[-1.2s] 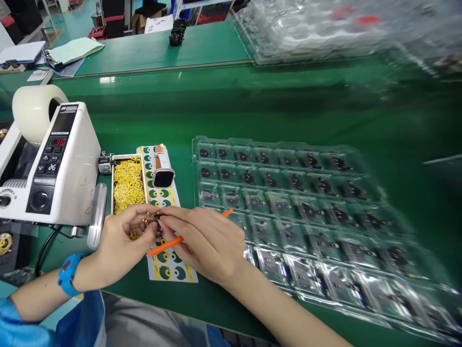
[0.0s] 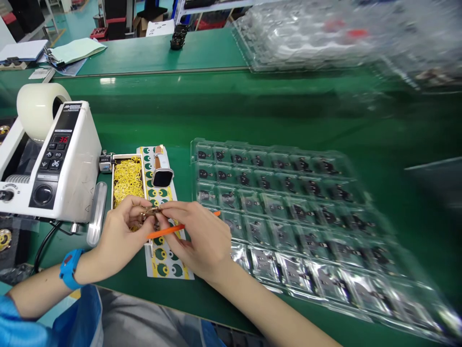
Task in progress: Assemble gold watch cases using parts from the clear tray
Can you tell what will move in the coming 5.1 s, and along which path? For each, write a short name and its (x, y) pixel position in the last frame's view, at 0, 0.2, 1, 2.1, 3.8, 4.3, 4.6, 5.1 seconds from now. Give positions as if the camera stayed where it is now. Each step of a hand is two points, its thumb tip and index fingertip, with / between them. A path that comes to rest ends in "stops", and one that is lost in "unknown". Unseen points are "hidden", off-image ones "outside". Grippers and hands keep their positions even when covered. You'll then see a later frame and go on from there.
orange plastic stick: (185, 226) (212, 229) (190, 224) (194, 222) (185, 209) (184, 208) (184, 209) (180, 207)
gold watch case: (150, 214) (152, 219) (148, 214) (157, 209) (156, 220) (161, 219) (161, 220) (159, 217)
piece of clear tape: hidden hidden hidden hidden (94, 265) (157, 237) (157, 234) (155, 233)
left hand: (157, 220)/(152, 211) (158, 217)/(148, 211) (167, 220)/(157, 220) (101, 254)/(110, 237) (88, 233)/(83, 264) (159, 219)/(148, 241) (160, 218)/(147, 237) (157, 214)/(144, 233)
right hand: (162, 217)/(158, 219) (174, 210)/(175, 214) (164, 213)/(171, 235) (164, 219)/(168, 225) (172, 222)/(168, 228) (174, 218)/(171, 229) (172, 217)/(170, 231) (169, 218)/(166, 229)

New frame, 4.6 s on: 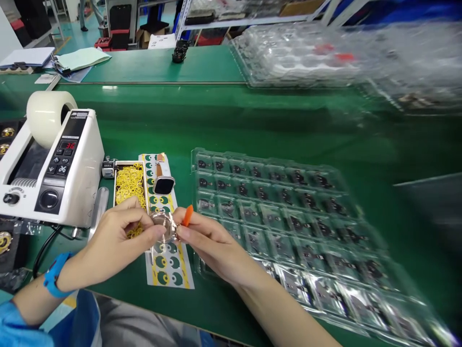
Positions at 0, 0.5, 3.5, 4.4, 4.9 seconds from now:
orange plastic stick: (187, 218) (183, 215) (242, 216) (248, 263) (232, 265)
gold watch case: (163, 227) (161, 224) (280, 130) stops
gold watch case: hidden hidden (58, 256) (160, 203) (167, 206)
left hand: (163, 226)/(150, 244) (160, 221)/(146, 239) (38, 250)/(21, 250) (164, 198)/(153, 195) (169, 207)/(166, 191)
right hand: (176, 225)/(173, 239) (172, 226)/(169, 237) (218, 214)/(211, 229) (203, 239)/(200, 244) (201, 245)/(189, 243)

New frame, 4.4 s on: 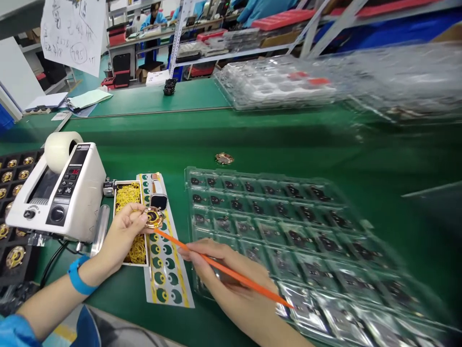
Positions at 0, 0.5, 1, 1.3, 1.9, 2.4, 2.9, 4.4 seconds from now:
orange plastic stick: (222, 269) (209, 271) (227, 272) (217, 252) (229, 260) (225, 237) (219, 225) (174, 228)
gold watch case: (152, 218) (157, 220) (158, 222) (160, 227) (152, 225) (162, 242) (166, 248) (156, 229)
left hand: (153, 212)/(147, 211) (157, 220)/(157, 207) (155, 220)/(159, 208) (155, 220)/(162, 213) (160, 239)/(159, 215) (165, 255)/(176, 231) (170, 259)/(179, 237) (159, 238)/(166, 217)
right hand: (188, 250)/(182, 252) (187, 255)/(172, 251) (192, 256)/(175, 248) (191, 246)/(177, 243) (198, 247)/(185, 249) (202, 233)/(195, 240) (213, 219)/(200, 227) (167, 228)/(162, 230)

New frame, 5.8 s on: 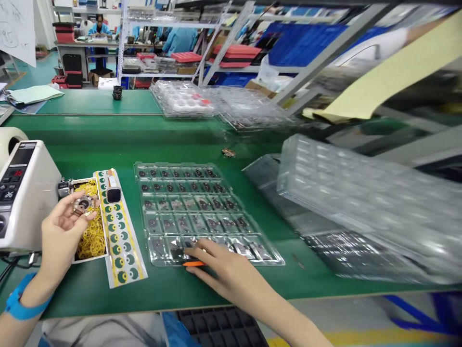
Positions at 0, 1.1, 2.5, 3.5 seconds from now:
orange plastic stick: (196, 264) (183, 238) (125, 196) (111, 203)
gold watch case: (84, 204) (98, 212) (104, 209) (99, 212)
clear tray of black watch parts: (195, 209) (182, 209) (182, 201) (182, 201)
round black watch part: (179, 254) (159, 237) (106, 210) hidden
left hand: (95, 210)/(84, 194) (102, 212)/(101, 200) (108, 219)/(108, 199) (104, 211)/(99, 206)
right hand: (194, 261)/(183, 257) (167, 234)/(160, 237) (108, 206)/(113, 213) (104, 207)/(105, 208)

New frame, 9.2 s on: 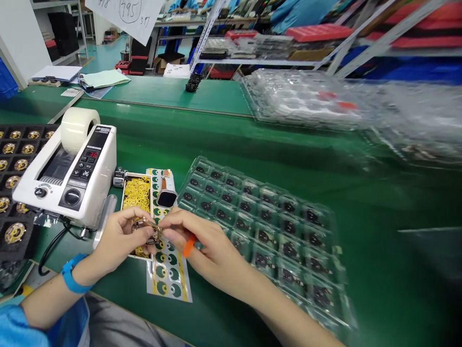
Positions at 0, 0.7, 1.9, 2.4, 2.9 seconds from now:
orange plastic stick: (189, 245) (188, 236) hidden (184, 223) (190, 232)
gold watch case: (148, 231) (148, 226) hidden (160, 225) (158, 239)
piece of clear tape: hidden hidden (51, 232) (95, 224) (163, 259)
left hand: (164, 227)/(150, 226) (167, 228)/(156, 227) (45, 226)/(52, 235) (96, 237)/(92, 263) (161, 242)/(147, 263)
right hand: (168, 225)/(163, 235) (165, 221)/(174, 245) unknown

